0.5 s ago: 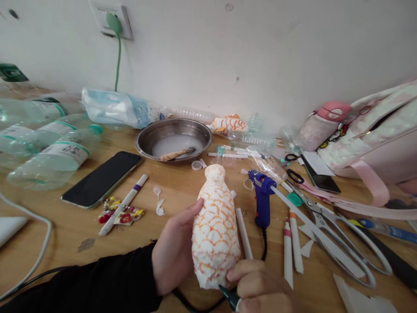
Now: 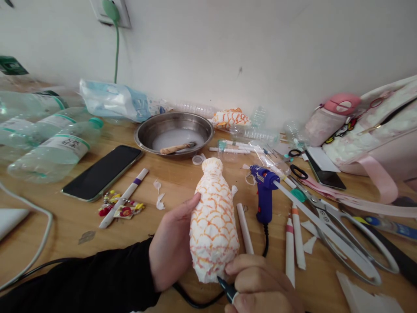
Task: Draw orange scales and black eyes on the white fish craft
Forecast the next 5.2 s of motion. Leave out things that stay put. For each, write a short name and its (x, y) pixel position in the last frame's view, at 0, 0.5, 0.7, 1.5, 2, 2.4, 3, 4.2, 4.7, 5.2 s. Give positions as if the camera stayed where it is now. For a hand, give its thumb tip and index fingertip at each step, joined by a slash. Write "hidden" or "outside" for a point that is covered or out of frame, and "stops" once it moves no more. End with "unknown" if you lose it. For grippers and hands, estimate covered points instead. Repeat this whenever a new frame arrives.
black acrylic marker: hidden (229, 285) (229, 284) (236, 289) (241, 292) (239, 292) (250, 294) hidden (237, 289) (236, 288)

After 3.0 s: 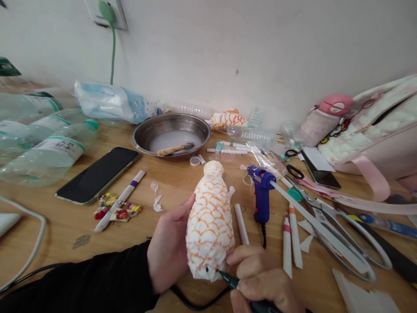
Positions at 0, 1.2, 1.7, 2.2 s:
black acrylic marker: (248, 294) hidden (235, 289) (234, 288)

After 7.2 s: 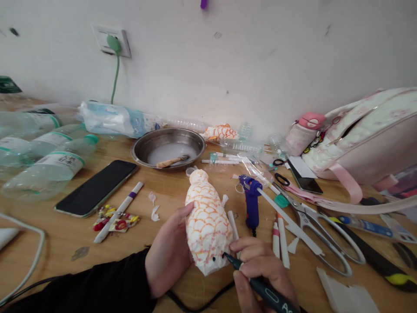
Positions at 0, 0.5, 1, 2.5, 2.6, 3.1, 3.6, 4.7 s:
black acrylic marker: (262, 287) (258, 288) (259, 289) (265, 292) (259, 293) (248, 294) (303, 281) (257, 294)
left hand: (198, 204)/(220, 203) (198, 204)/(218, 203) (199, 206)/(218, 203) (200, 206)/(220, 210) (200, 206)/(220, 208) (200, 206)/(219, 206) (195, 205)/(213, 203) (203, 207)/(220, 212)
right hand: (241, 264)/(244, 273) (238, 264)/(244, 280) (236, 268)/(243, 281) (248, 278)/(245, 281) (245, 277)/(246, 284) (238, 289)/(242, 299) (263, 256)/(261, 258) (226, 276)/(234, 284)

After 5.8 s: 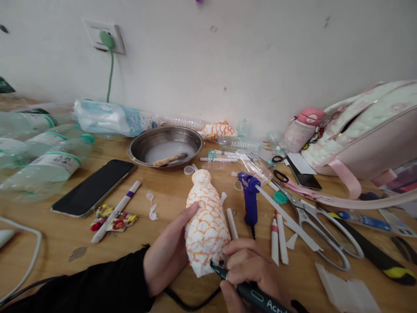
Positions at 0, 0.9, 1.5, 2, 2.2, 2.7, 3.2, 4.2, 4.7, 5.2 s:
black acrylic marker: (251, 294) (248, 293) (248, 291) (248, 292) (245, 291) (242, 289) (239, 292) (239, 292) (241, 290) (271, 272)
right hand: (223, 277)/(232, 285) (223, 277)/(231, 286) (225, 275)/(230, 279) (226, 274)/(233, 284) (228, 274)/(233, 288) (226, 271)/(230, 287) (227, 279)/(228, 288) (228, 277)/(231, 293) (228, 271)/(231, 284) (249, 253)/(239, 249)

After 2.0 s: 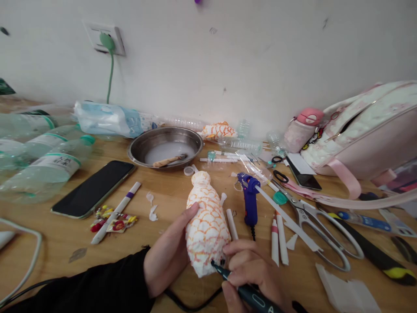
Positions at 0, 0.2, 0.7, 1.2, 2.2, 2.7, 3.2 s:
black acrylic marker: (248, 293) (244, 291) (242, 290) (239, 292) (239, 292) (240, 290) (271, 272)
right hand: (226, 274)/(232, 285) (227, 275)/(233, 288) (225, 271)/(229, 288) (226, 279)/(228, 289) (227, 277)/(230, 293) (227, 272)/(230, 285) (249, 253)/(239, 250)

